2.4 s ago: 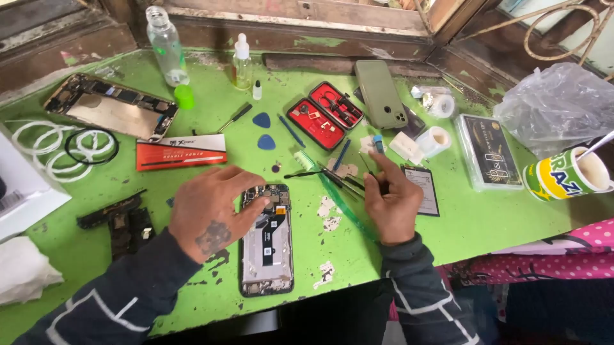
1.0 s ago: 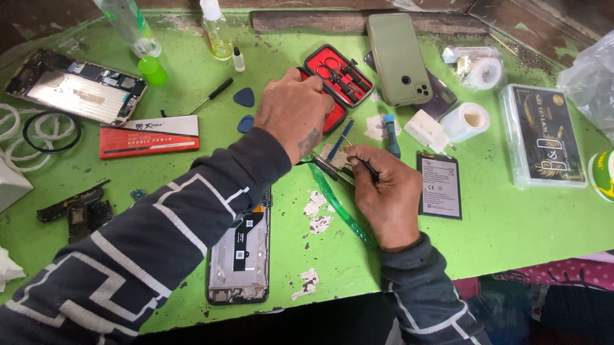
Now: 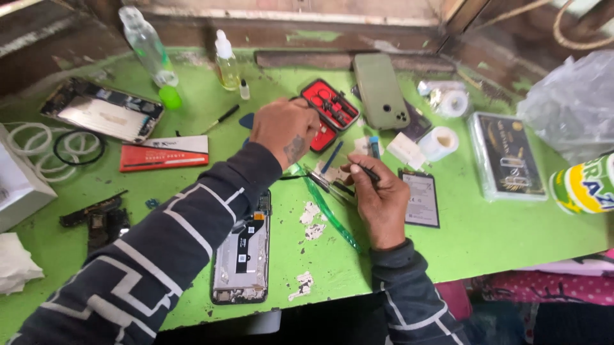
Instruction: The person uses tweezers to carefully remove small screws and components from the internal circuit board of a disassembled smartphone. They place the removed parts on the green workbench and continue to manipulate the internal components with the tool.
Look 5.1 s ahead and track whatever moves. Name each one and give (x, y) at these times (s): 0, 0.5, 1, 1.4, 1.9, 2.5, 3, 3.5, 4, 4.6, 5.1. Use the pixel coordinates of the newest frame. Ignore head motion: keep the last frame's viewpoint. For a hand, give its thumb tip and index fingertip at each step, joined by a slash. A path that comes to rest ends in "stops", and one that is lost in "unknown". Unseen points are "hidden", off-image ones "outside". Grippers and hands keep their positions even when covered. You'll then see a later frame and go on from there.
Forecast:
small black precision screwdriver: (365, 172) (380, 174) (306, 149) (304, 153) (292, 154) (301, 149) (299, 151) (294, 154) (273, 173) (264, 179) (283, 158)
left hand: (310, 130)/(309, 132) (318, 133)/(320, 134) (266, 155)/(270, 152) (265, 166)/(269, 163) (255, 173)/(261, 175) (259, 229)/(266, 207) (255, 220)/(260, 203) (245, 224)/(245, 200) (243, 221)/(239, 204) (244, 207)/(233, 204) (237, 188)/(238, 177)
right hand: (354, 167)/(348, 157) (366, 163)/(360, 164) (299, 141)/(295, 150) (301, 145)/(296, 153) (288, 151)/(287, 149) (300, 144)/(300, 140) (299, 146)/(298, 141) (293, 149)/(291, 145) (265, 169)/(266, 163) (254, 178)/(259, 170) (280, 153)/(286, 146)

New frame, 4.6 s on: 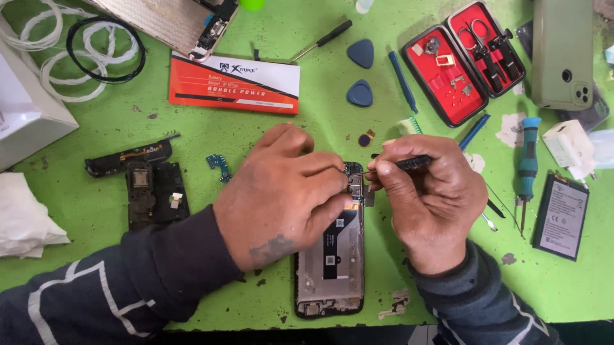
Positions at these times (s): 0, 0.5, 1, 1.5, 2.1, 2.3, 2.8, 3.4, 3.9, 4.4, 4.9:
small black precision screwdriver: (398, 166) (449, 145) outside outside (605, 115) (586, 111) (570, 130) (460, 139) (434, 151) (422, 154) (419, 150)
left hand: (356, 200)/(338, 190) (355, 172)/(359, 155) (459, 70)/(432, 86) (454, 87)/(440, 92) (446, 89)/(445, 94) (438, 97)/(438, 95) (459, 97)/(452, 111) (379, 154)/(377, 157) (366, 167)/(364, 172) (366, 174)/(363, 180) (363, 172)/(361, 176)
right hand: (379, 160)/(393, 149) (444, 134)/(463, 125) outside outside (613, 112)/outside (599, 108)/outside (571, 121)/(612, 88) (471, 128)/(491, 97) (443, 148)/(485, 90) (425, 148)/(458, 107) (425, 140)/(448, 111)

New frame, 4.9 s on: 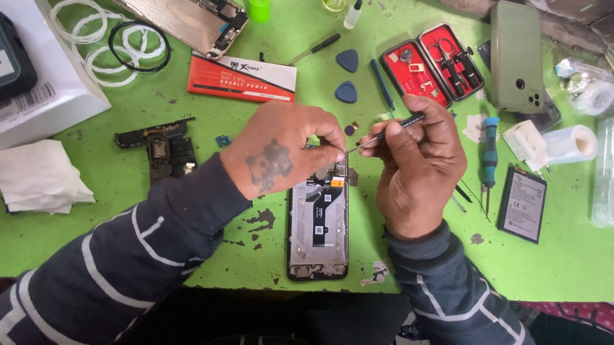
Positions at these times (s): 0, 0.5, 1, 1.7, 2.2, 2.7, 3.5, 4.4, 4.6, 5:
small black precision screwdriver: (388, 132) (372, 135) (365, 137) (364, 141) (357, 143) (357, 141) (355, 141) (351, 141) (354, 144) (349, 140)
left hand: (343, 152)/(341, 155) (336, 155)/(334, 156) (331, 144)/(335, 157) (332, 150)/(334, 155) (333, 151)/(324, 156) (329, 152)/(329, 158) (330, 157)/(333, 153) stops
right hand: (391, 124)/(408, 100) (365, 129)/(379, 109) (358, 131)/(368, 115) (358, 134)/(367, 124) (351, 140)/(354, 120) (358, 138)/(356, 113) (349, 142)/(344, 123) (355, 141)/(351, 120) (349, 142)/(353, 127) (351, 140)/(353, 127)

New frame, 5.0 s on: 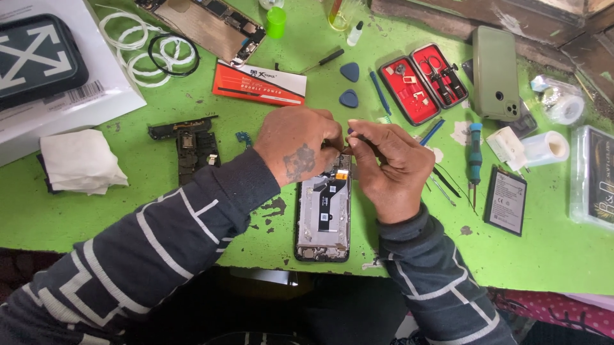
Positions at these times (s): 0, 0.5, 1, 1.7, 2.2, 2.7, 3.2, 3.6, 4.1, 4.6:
small black precision screwdriver: (353, 136) (356, 138) (359, 136) (362, 132) (365, 130) (362, 129) (361, 132) (357, 131) (348, 158) (375, 194)
right hand: (354, 136)/(356, 124) (354, 136)/(358, 125) (351, 133)/(359, 128) (359, 128)/(364, 115) (361, 129)/(365, 115) (360, 129)/(364, 122) (356, 131)/(358, 111) (363, 130)/(361, 109) (362, 154)/(345, 134) (393, 235)/(358, 218)

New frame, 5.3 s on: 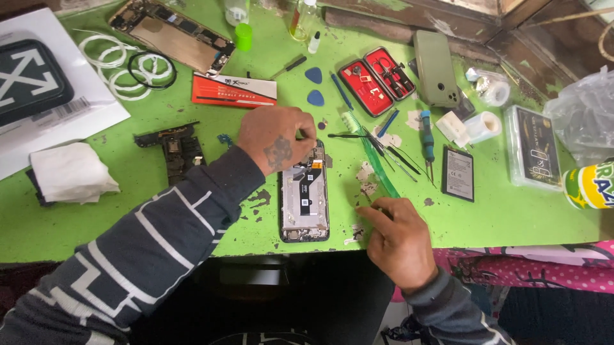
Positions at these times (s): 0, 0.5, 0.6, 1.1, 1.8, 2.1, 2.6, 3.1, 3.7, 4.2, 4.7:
small black precision screwdriver: (369, 201) (376, 174) (361, 164) (338, 111) (346, 90) (443, 76) (464, 70) (463, 66) (374, 87) (371, 111) (367, 133)
left hand: (314, 135)/(310, 142) (350, 159)/(346, 148) (347, 163)/(352, 147) (315, 104)/(315, 106) (322, 100)/(316, 113) (320, 116)/(317, 115) (395, 98)/(381, 106) (375, 96)/(372, 100) (334, 115)/(333, 118) (336, 128)/(337, 128) (339, 149)/(337, 149)
right hand: (384, 223)/(365, 209) (394, 169)/(376, 175) (375, 155)/(366, 157) (349, 101)/(349, 90) (352, 83)/(353, 67) (453, 74)/(468, 53) (464, 69)/(478, 51) (462, 68)/(481, 51) (381, 80)/(388, 63) (382, 106)/(391, 88) (375, 129)/(382, 115)

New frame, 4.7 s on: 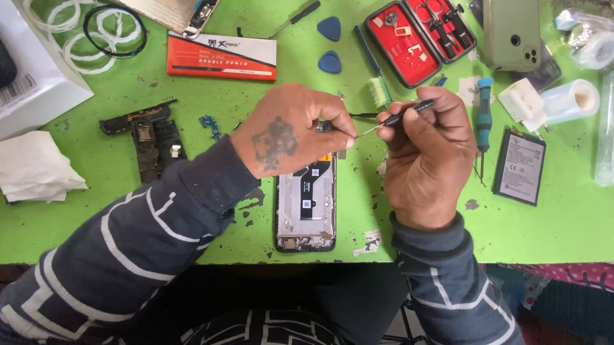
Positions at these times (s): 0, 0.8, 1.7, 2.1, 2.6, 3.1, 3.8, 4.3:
small black precision screwdriver: (397, 118) (373, 131) (364, 135) (365, 134) (359, 137) (353, 140) (342, 146) (324, 151)
left hand: (355, 140)/(353, 140) (341, 134)/(341, 140) (329, 145)/(325, 142) (330, 145)/(327, 141) (330, 146)/(326, 140) (330, 145)/(326, 135) (319, 144)/(329, 134) (320, 147)/(326, 138)
right hand: (409, 113)/(422, 93) (381, 126)/(387, 108) (364, 130)/(366, 118) (366, 129)/(366, 118) (361, 131)/(360, 123) (359, 135)/(351, 122) (359, 137)/(341, 137) (326, 149)/(316, 147)

